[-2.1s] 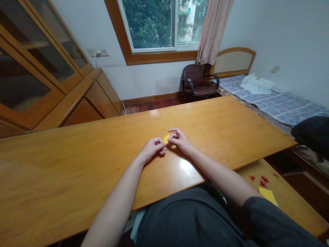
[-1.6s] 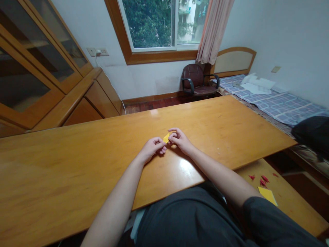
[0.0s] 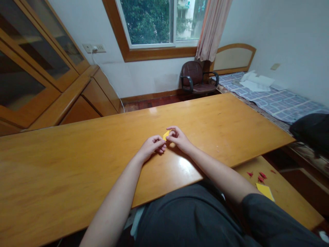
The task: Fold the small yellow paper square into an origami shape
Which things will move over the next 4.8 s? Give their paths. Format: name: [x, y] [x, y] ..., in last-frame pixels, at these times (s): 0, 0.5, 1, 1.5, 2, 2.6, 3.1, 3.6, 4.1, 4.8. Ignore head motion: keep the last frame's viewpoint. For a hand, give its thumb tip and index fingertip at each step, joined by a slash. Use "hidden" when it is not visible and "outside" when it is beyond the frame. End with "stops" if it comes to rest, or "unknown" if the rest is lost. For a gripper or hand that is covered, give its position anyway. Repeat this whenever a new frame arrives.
left hand: [166, 141]/[163, 144] [166, 143]/[164, 146] [165, 141]/[163, 145] [167, 142]/[164, 146] [166, 143]/[164, 147] [166, 141]/[163, 145] [165, 142]/[163, 146] [164, 141]/[163, 145] [155, 142]/[152, 138] [157, 143]/[154, 140]

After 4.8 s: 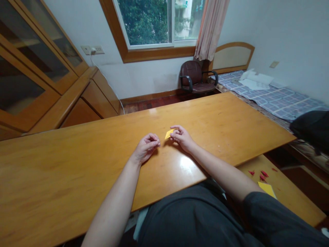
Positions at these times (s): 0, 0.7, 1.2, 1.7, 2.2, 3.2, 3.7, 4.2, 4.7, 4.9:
folded yellow origami paper: [169, 134] [168, 136] [166, 138] [167, 138] [166, 138] [166, 138] [165, 141] stops
left hand: [159, 144]/[155, 141] [161, 141]/[159, 140] [165, 142]/[162, 146] [167, 144]/[163, 147] stops
right hand: [170, 135]/[172, 129] [170, 136]/[170, 130] [167, 140]/[166, 134] [166, 141]/[167, 135] [168, 138]/[168, 132] stops

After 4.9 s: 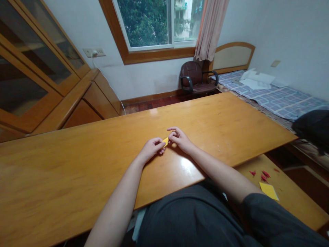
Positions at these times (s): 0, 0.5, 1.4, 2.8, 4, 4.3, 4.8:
right hand: [169, 138]/[168, 131] [166, 140]/[166, 136] [167, 140]/[167, 133] [168, 138]/[167, 133] [166, 139]/[166, 137] [166, 140]/[166, 138] [165, 140]/[166, 140]

